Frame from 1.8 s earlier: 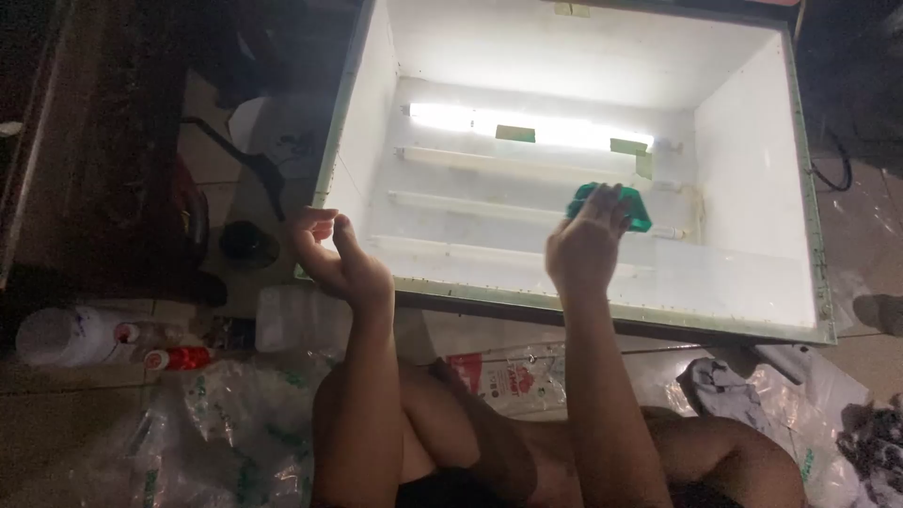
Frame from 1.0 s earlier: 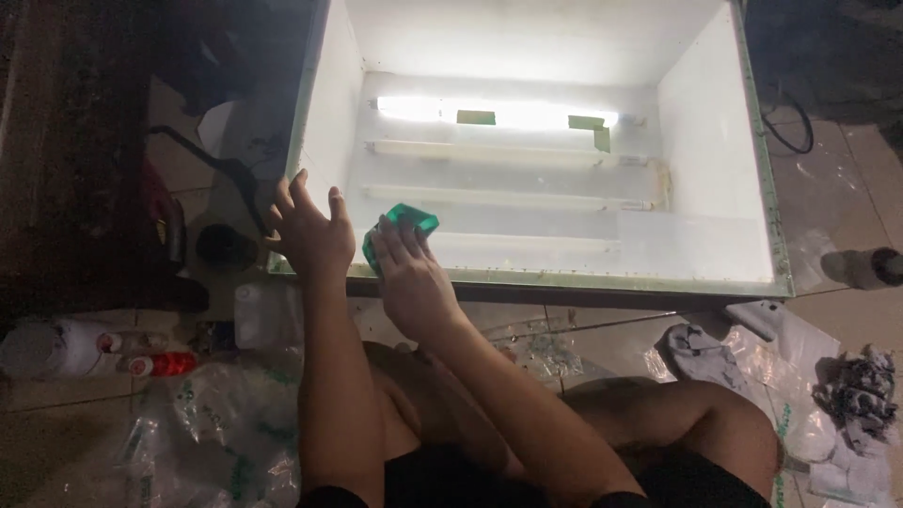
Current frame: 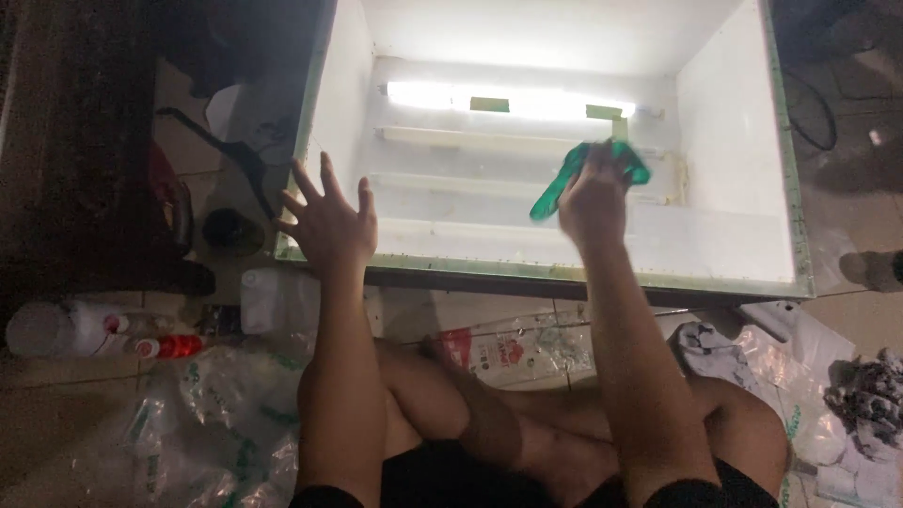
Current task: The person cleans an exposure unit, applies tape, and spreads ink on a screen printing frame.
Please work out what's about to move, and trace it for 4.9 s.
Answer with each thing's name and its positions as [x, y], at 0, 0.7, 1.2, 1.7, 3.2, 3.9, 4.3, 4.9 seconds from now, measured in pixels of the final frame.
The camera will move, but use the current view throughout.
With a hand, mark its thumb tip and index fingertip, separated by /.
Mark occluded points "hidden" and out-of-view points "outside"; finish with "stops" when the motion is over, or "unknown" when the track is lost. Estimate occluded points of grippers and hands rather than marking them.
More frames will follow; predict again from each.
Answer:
green cloth: [595, 169] [549, 103] [497, 131] [547, 121] [494, 153] [492, 210] [425, 172] [357, 160]
left hand: [364, 181]/[321, 159] [331, 185]/[309, 161] [325, 185]/[306, 161] [331, 186]/[310, 164] [321, 188]/[303, 163] [325, 189]/[306, 166] [322, 191]/[304, 167] [310, 191]/[295, 167]
right hand: [574, 171]/[598, 142] [522, 110]/[530, 104] [476, 159]/[485, 163] [522, 137]/[533, 137] [486, 191]/[486, 166] [482, 244]/[467, 213] [408, 211]/[398, 178] [342, 214]/[331, 167]

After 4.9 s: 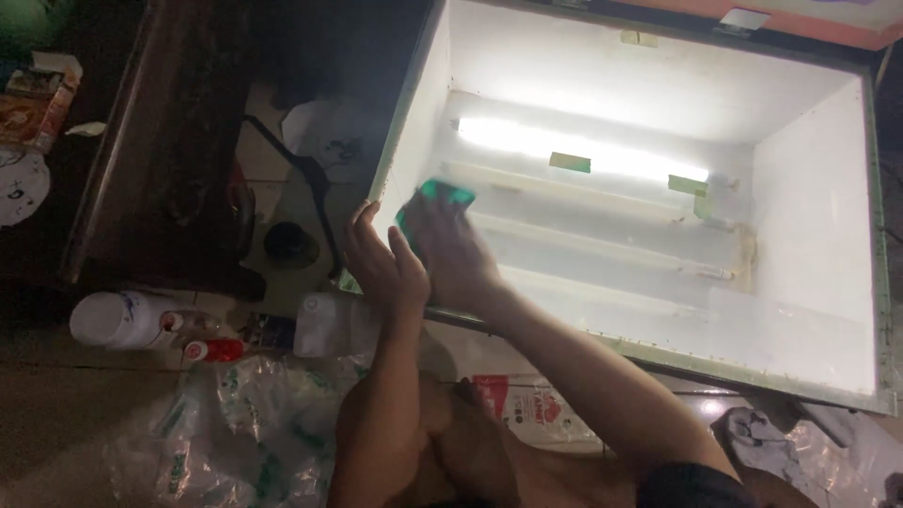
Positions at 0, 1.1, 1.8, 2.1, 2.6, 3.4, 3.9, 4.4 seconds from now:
green cloth: [435, 202] [533, 253] [551, 121] [476, 128] [470, 206] [379, 143] [502, 242] [465, 265]
left hand: [390, 231]/[379, 204] [461, 245]/[436, 207] [464, 233]/[439, 197] [428, 242]/[391, 195] [423, 248]/[399, 203] [424, 251]/[376, 212] [426, 250]/[373, 216] [424, 255]/[389, 219]
right hand: [412, 252]/[409, 205] [503, 287]/[513, 236] [525, 134]/[534, 119] [469, 165]/[467, 159] [463, 229]/[449, 217] [383, 176]/[368, 166] [497, 274]/[480, 249] [444, 322]/[438, 292]

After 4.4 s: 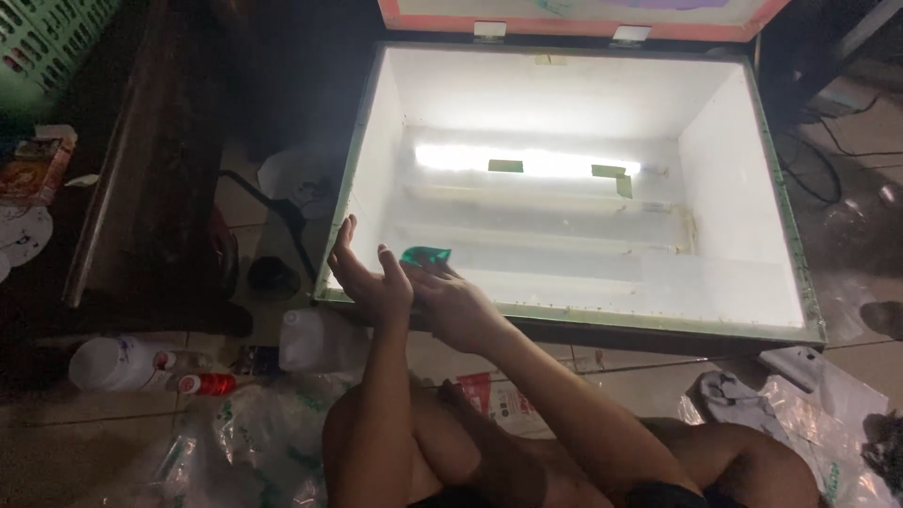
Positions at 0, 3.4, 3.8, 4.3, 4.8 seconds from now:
green cloth: [425, 260] [573, 407] stops
white rag with ink spots: [735, 405] [735, 405] [720, 401] [755, 409] [541, 397]
crumpled gray rag with heavy black stains: [885, 446] hidden outside stops
left hand: [383, 250]/[347, 221] outside outside [779, 455]/[732, 388] [547, 373]/[531, 395]

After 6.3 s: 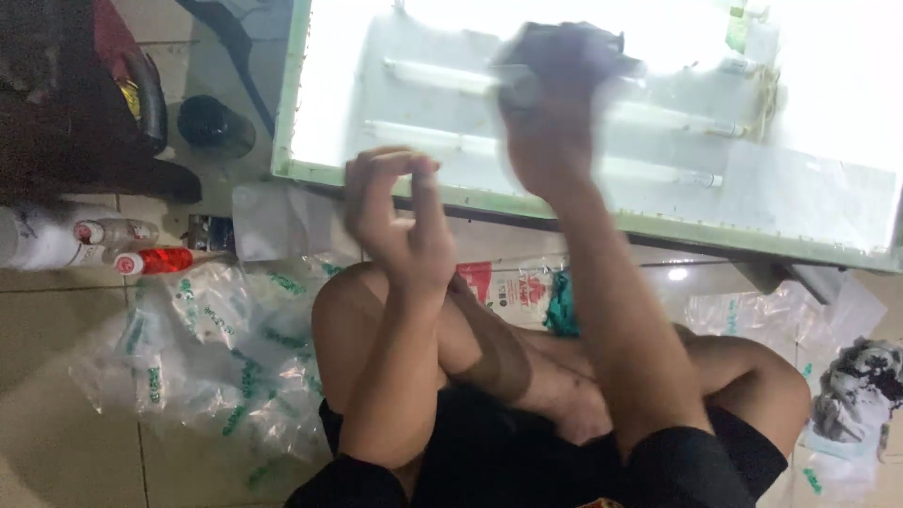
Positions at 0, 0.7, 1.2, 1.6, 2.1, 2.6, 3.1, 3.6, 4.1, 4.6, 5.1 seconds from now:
white rag with ink spots: [564, 63] [686, 75] outside outside [329, 84] [306, 74] [383, 41] [414, 27] outside outside [458, 80]
left hand: [416, 166]/[434, 175] [340, 287]/[372, 283] [263, 255]/[305, 260] [333, 208]/[369, 221] [308, 189]/[337, 186] [286, 150]/[294, 117] [377, 115]/[352, 72] [395, 124]/[352, 87] [321, 126]/[296, 107] [330, 114]/[312, 89] [400, 126]/[389, 94]
right hand: [506, 100]/[511, 74] [630, 77]/[631, 54] [381, 39]/[350, 33] [417, 15]/[399, 14] [359, 148]/[338, 115] [396, 155]/[343, 147] [456, 139]/[434, 158] [456, 97]/[388, 77] unknown

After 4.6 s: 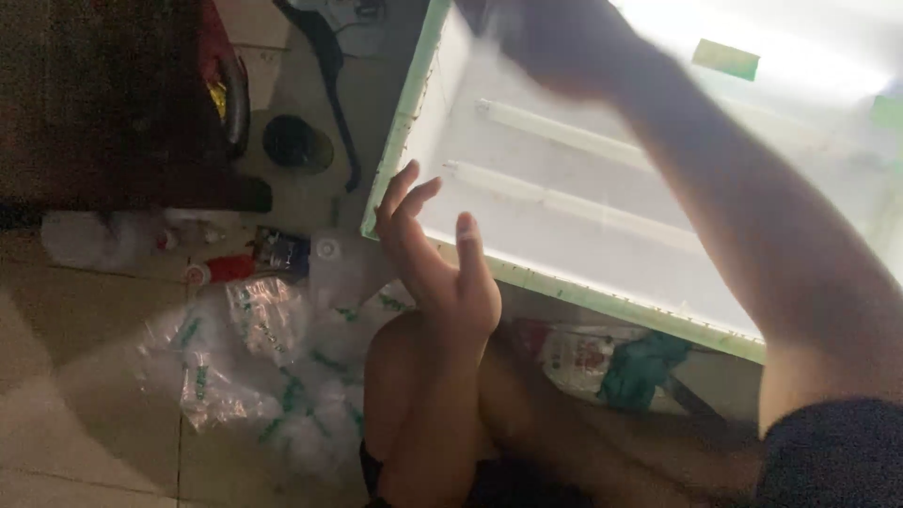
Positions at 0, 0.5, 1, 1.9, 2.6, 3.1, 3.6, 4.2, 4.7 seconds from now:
white rag with ink spots: [487, 14] [584, 195] [618, 229] [636, 260] outside [829, 190] [753, 193] outside outside
left hand: [458, 218]/[443, 185] [513, 211]/[508, 178] [557, 243]/[563, 179] [560, 227]/[541, 164] [637, 276]/[653, 224] [632, 266]/[634, 206] [624, 260]/[622, 201] [629, 268]/[633, 214] [648, 268]/[648, 214]
right hand: [485, 123]/[438, 98] [567, 254]/[536, 207] [594, 281]/[601, 254] [560, 303]/[587, 259] [859, 228]/[878, 187] [742, 208]/[784, 161] [711, 233]/[747, 182] [878, 271]/[856, 270] outside/[900, 36]

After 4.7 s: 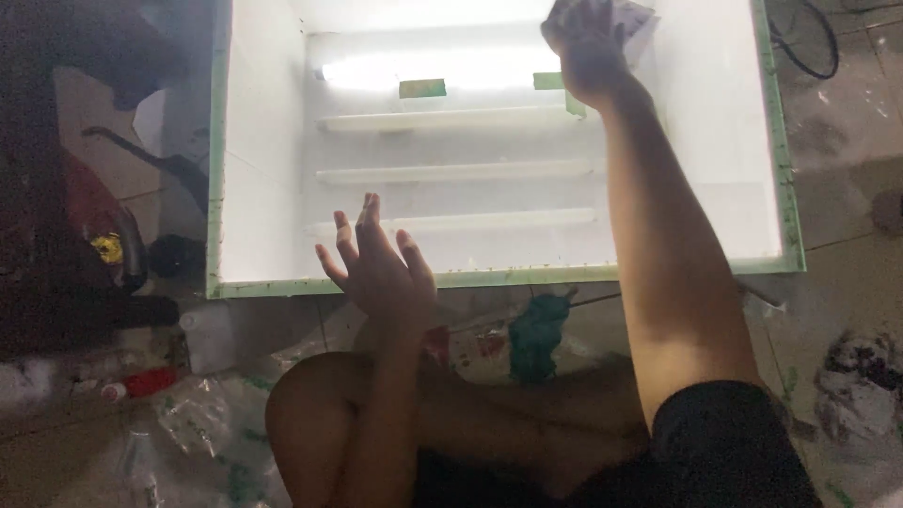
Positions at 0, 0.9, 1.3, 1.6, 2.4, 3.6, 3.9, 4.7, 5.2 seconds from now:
white rag with ink spots: [598, 28] [509, 177] [370, 187] [501, 148] [547, 394] [709, 358] stops
translucent film sheet: [692, 219] [692, 219] [692, 219] [692, 219] [692, 219] [692, 219] [679, 247] [628, 425] [572, 415]
left hand: [396, 238]/[374, 200] [390, 248]/[356, 208] [327, 260]/[296, 219] [316, 259]/[286, 223] [552, 414]/[540, 351] [617, 379]/[593, 375] [626, 384]/[598, 384] [642, 488]/[654, 393] [566, 448]/[586, 405]
right hand: [568, 52]/[540, 30] [481, 182]/[493, 149] [361, 192]/[367, 144] [443, 172]/[454, 120] [546, 364]/[541, 350] [784, 306]/[804, 312] [735, 292]/[717, 266] [630, 421]/[633, 411] [608, 448]/[599, 423]

